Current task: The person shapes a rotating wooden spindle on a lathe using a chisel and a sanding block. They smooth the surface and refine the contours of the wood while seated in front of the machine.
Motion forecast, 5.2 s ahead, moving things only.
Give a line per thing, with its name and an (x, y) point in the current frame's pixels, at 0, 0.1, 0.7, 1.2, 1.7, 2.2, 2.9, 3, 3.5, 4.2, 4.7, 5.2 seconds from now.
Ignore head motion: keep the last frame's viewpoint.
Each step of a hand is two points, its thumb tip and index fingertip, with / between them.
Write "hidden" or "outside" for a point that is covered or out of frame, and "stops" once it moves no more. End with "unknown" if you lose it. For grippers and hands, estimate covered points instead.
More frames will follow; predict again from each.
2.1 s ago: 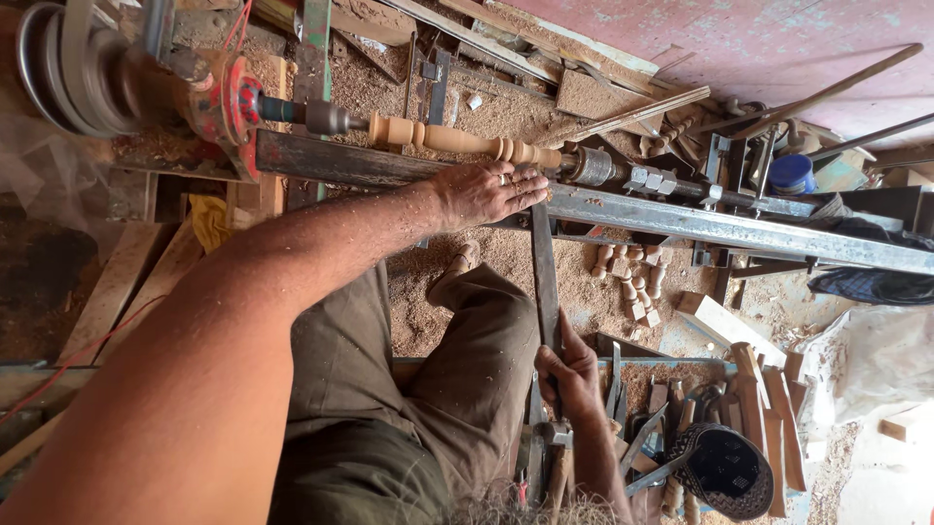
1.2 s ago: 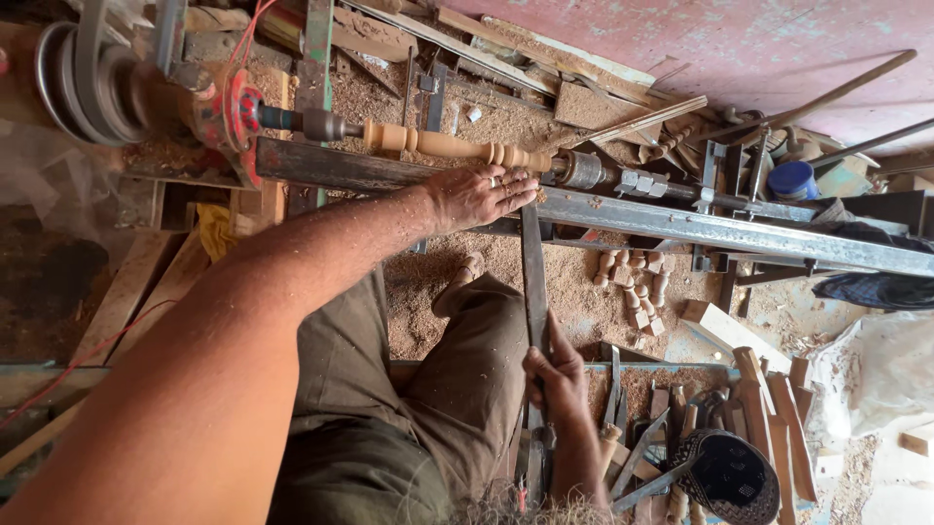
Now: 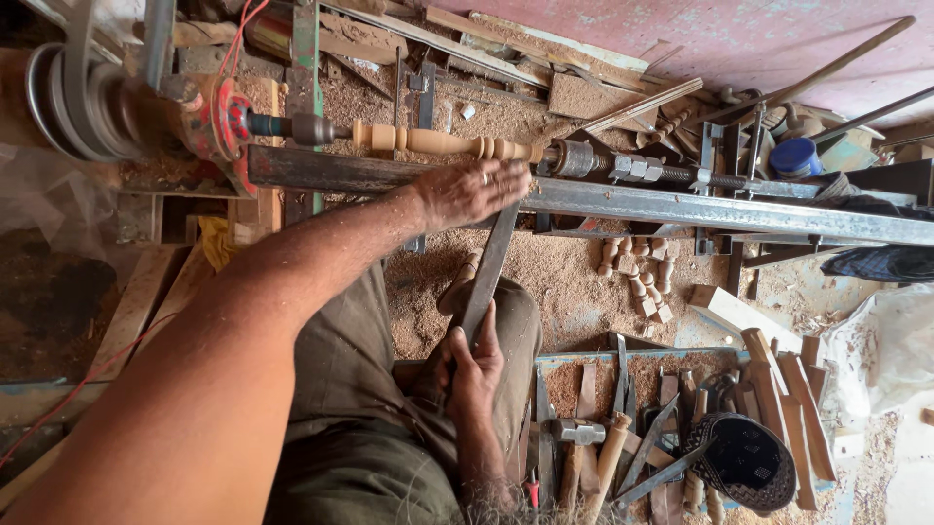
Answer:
long flat steel chisel: (486, 284) (495, 281) (550, 289) (564, 272) (575, 258) (565, 266) (535, 279) (531, 278) (518, 285) (486, 278) (497, 276) (546, 263)
left hand: (475, 174)/(525, 183) (476, 176)/(525, 187) (489, 186)/(530, 187) (485, 184)/(527, 185) (484, 186)/(520, 185) (483, 188)/(516, 184) (480, 185)/(514, 180) (479, 181)/(513, 180) (483, 192)/(507, 188) (473, 181)/(506, 180) (473, 177)/(511, 180) (481, 184)/(516, 181)
right hand: (457, 332)/(492, 298) (474, 339)/(505, 300) (554, 339)/(563, 296) (582, 324)/(577, 284) (610, 310)/(597, 267) (594, 321)/(586, 279) (543, 343)/(555, 299) (534, 345)/(546, 300) (522, 352)/(534, 309) (470, 341)/(495, 305) (486, 340)/(507, 300) (565, 324)/(562, 282)

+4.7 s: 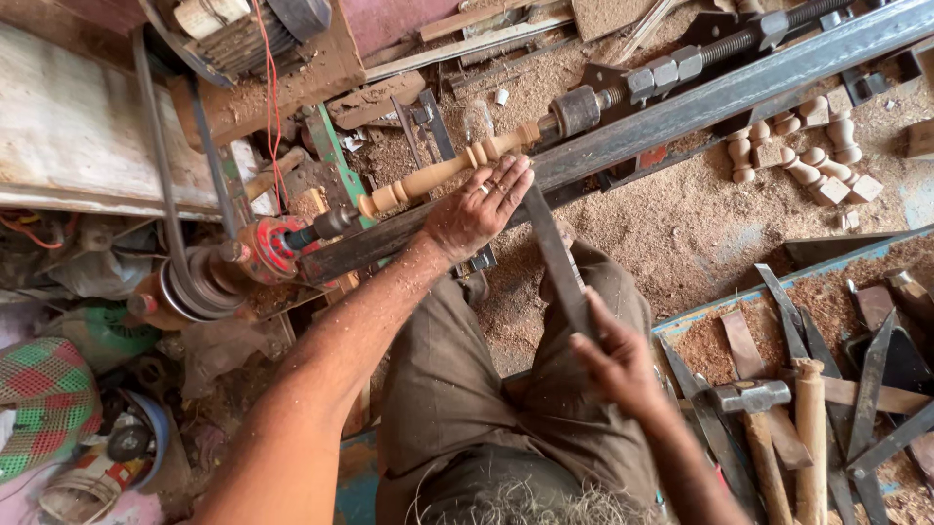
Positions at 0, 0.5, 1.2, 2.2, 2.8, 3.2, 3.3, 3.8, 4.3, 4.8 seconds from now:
long flat steel chisel: (562, 270) (611, 232) (561, 266) (532, 277) (569, 268) (621, 248) (622, 242) (584, 267) (624, 240) (634, 231)
left hand: (496, 184)/(530, 169) (502, 189)/(532, 169) (497, 182)/(534, 163) (497, 183)/(538, 160) (489, 183)/(545, 172) (509, 190)/(551, 174) (512, 193)/(552, 174) (514, 190)/(552, 174) stops
right hand: (575, 341)/(586, 289) (663, 291)/(643, 243) (571, 340)/(585, 291) (521, 342)/(547, 297) (582, 335)/(594, 287) (654, 300)/(642, 252) (659, 297)/(648, 251) (603, 333)/(608, 282) (667, 298)/(657, 250) (682, 280)/(664, 237)

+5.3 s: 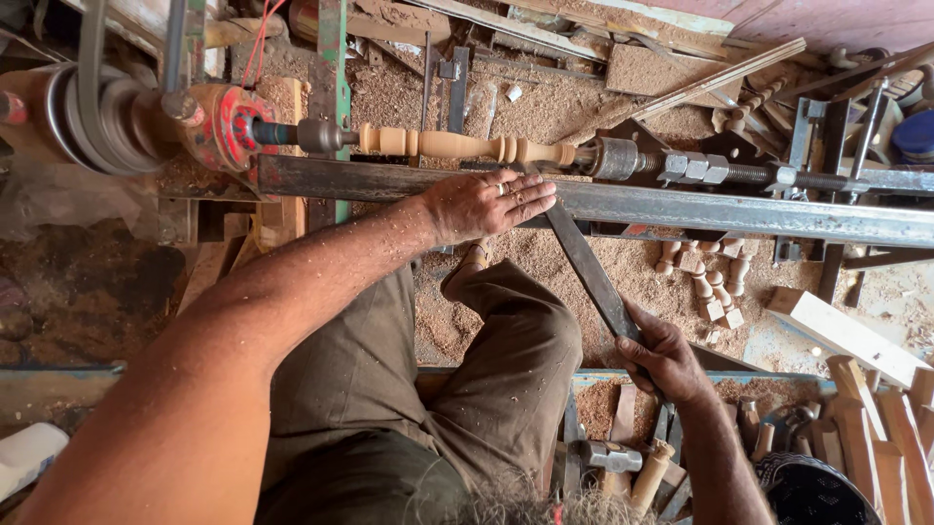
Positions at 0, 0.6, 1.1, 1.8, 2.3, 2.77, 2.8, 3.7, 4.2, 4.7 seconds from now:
long flat steel chisel: (594, 280) (595, 279) (557, 295) (500, 295) (558, 448) (546, 469) (546, 470) (562, 455) stops
left hand: (516, 202)/(551, 197) (514, 215)/(552, 197) (517, 198)/(553, 197) (519, 199)/(552, 157) (516, 169)/(511, 152) (380, 318)/(379, 308) (360, 326)/(358, 319) (257, 335)/(250, 345) (306, 345)/(292, 334) (325, 339)/(301, 347)
right hand: (621, 341)/(616, 298) (622, 340)/(616, 297) (560, 362)/(574, 317) (464, 360)/(501, 322) (514, 497)/(536, 483) outside outside outside (509, 504)/(520, 480) (512, 497)/(537, 464)

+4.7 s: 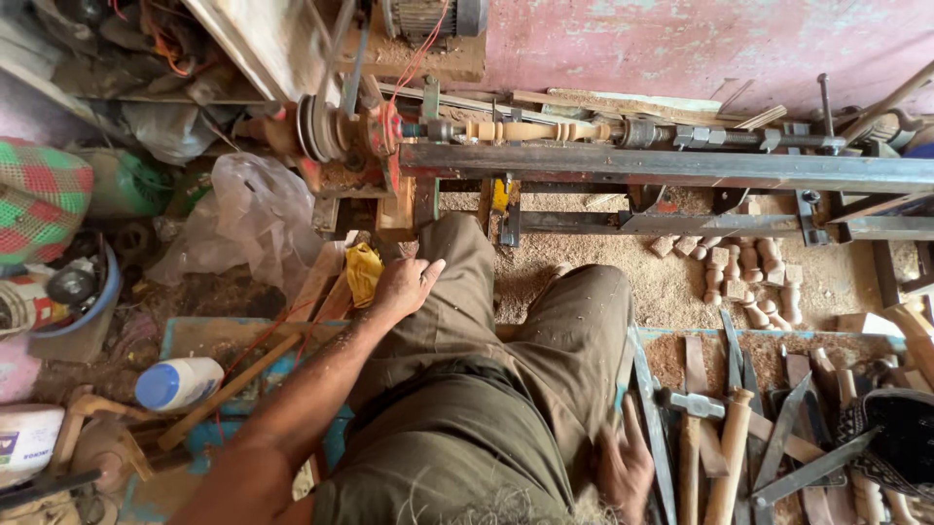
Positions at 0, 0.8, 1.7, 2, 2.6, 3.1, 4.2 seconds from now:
wide-bladed scraper with wooden handle: hidden hidden hidden hidden (574, 461) (577, 448) (521, 211)
left hand: (444, 267)/(422, 281) (391, 297)/(388, 299) (445, 237)/(443, 237) (441, 254)/(439, 251) (415, 242)/(416, 234) (413, 237)/(416, 225) (498, 223)/(536, 200)
right hand: (606, 429)/(625, 404) (628, 397)/(640, 405) (635, 374)/(645, 372) (640, 395)/(650, 387) (616, 464)/(621, 463) (559, 472)/(584, 470) (539, 236)/(520, 239)

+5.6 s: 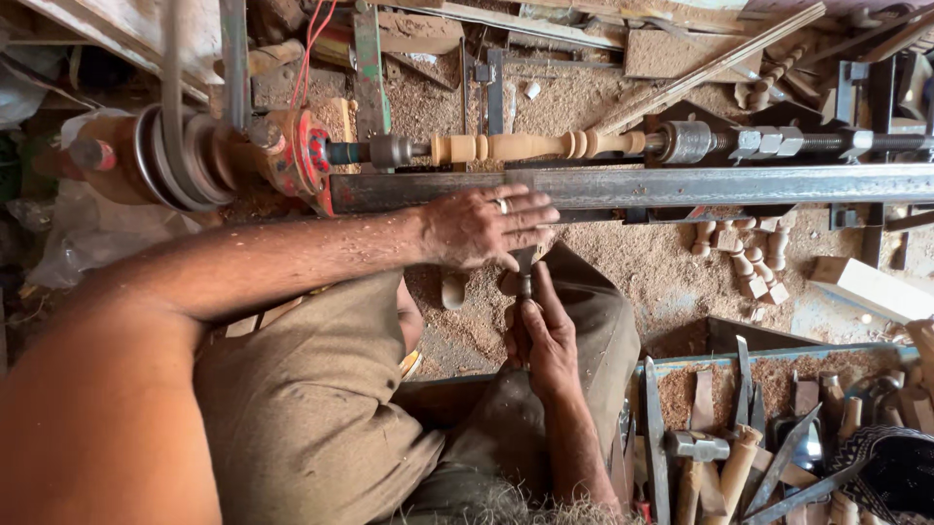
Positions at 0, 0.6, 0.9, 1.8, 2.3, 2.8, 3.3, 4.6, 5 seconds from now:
wide-bladed scraper with wooden handle: (525, 277) (525, 267) (529, 266) (551, 259) (560, 257) (543, 258) (531, 262) (480, 260) (518, 278)
left hand: (512, 273)/(547, 231) (509, 258)/(536, 221) (512, 255)/(538, 218) (534, 252)/(560, 212) (548, 250)/(575, 209) (535, 252)/(557, 209) (524, 252)/(548, 212) (484, 247)/(515, 219) (454, 283)/(471, 271)
right hand: (532, 304)/(539, 267) (525, 291)/(531, 253) (532, 287)/(536, 251) (558, 281)/(556, 248) (571, 280)/(571, 246) (551, 281)/(554, 247) (539, 283)/(544, 249) (482, 280)/(500, 246) (514, 315)/(514, 304)

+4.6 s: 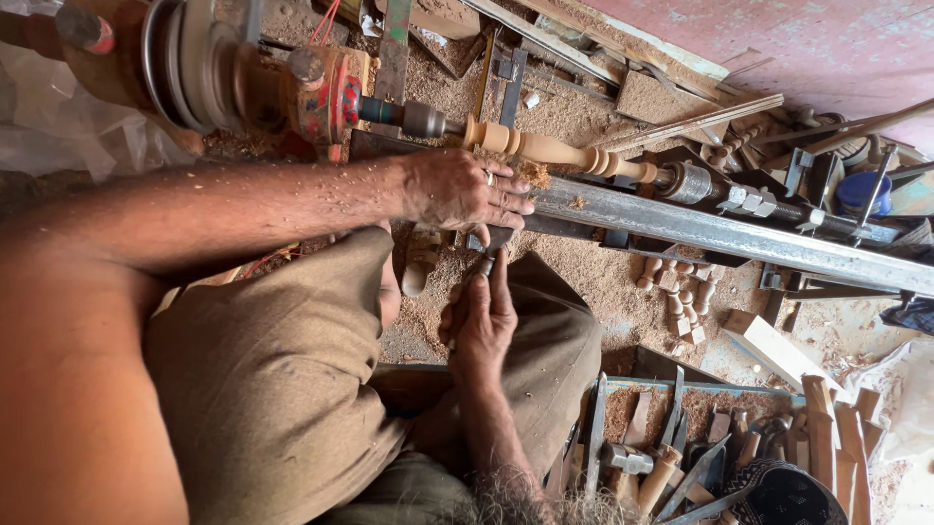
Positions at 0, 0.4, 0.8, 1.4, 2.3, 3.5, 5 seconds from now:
wide-bladed scraper with wooden handle: (487, 260) (520, 283) (589, 441) (449, 264) (457, 255) (560, 270) hidden
thin blue and white tool: hidden hidden hidden (544, 490) (544, 490) hidden (527, 522)
left hand: (485, 246)/(519, 225) (446, 276)/(467, 267) (522, 255)/(502, 237) (436, 232)/(478, 207) (446, 235)/(485, 207) (549, 253)/(587, 229) (427, 402)/(435, 389)
right hand: (481, 279)/(500, 248) (504, 319)/(503, 308) (547, 462)/(553, 454) (432, 279)/(461, 242) (439, 281)/(467, 243) (544, 297)/(568, 262) outside/(529, 524)

